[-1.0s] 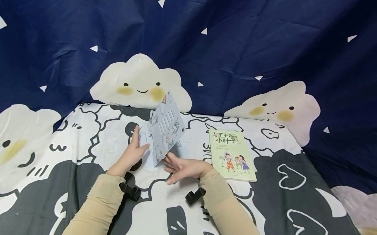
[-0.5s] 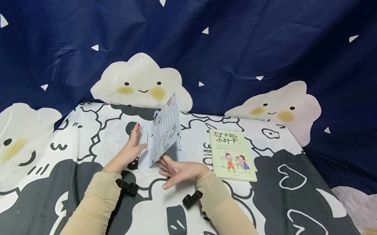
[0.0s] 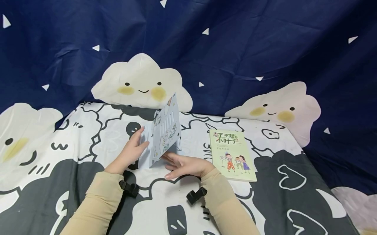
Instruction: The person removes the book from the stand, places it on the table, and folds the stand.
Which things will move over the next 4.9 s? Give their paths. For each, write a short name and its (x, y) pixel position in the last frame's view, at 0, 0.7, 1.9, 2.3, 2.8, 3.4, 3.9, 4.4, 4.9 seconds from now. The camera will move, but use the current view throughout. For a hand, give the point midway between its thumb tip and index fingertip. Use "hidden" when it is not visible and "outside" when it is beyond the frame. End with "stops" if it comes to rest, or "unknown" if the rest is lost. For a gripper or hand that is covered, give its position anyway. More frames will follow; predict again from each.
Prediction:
light blue folding book stand: (163, 136) (166, 132) (162, 133) (154, 138) (151, 135) stops
left hand: (150, 133) (169, 132) (166, 126) (148, 116) (133, 115) stops
right hand: (167, 163) (184, 151) (195, 137) (194, 138) (193, 139) (187, 137) (178, 133) (177, 136) (178, 144)

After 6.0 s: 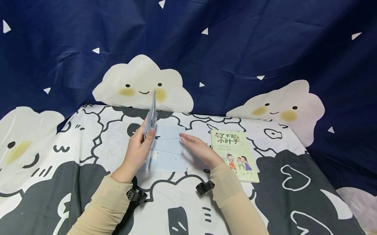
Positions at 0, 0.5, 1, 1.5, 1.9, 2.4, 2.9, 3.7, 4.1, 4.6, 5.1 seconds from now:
light blue folding book stand: (157, 138) (161, 134) (166, 132) (169, 132) (170, 136) (170, 140) (170, 143) (170, 146) (170, 146) (171, 148) (171, 149)
left hand: (155, 122) (168, 131) (175, 140) (179, 144) (180, 149) (181, 155) (182, 159) (181, 163) (181, 162) (176, 147) (153, 125)
right hand: (185, 136) (183, 134) (185, 131) (189, 127) (192, 126) (195, 128) (197, 133) (198, 142) (203, 142) (205, 139) (206, 136)

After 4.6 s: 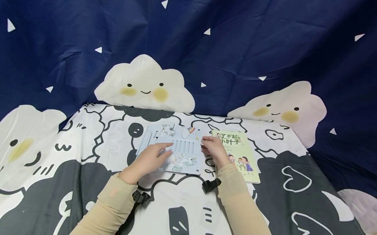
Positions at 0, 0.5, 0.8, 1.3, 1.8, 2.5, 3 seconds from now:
left hand: (177, 147) (154, 125) (143, 124) (144, 129) (154, 135) (162, 148) (161, 149)

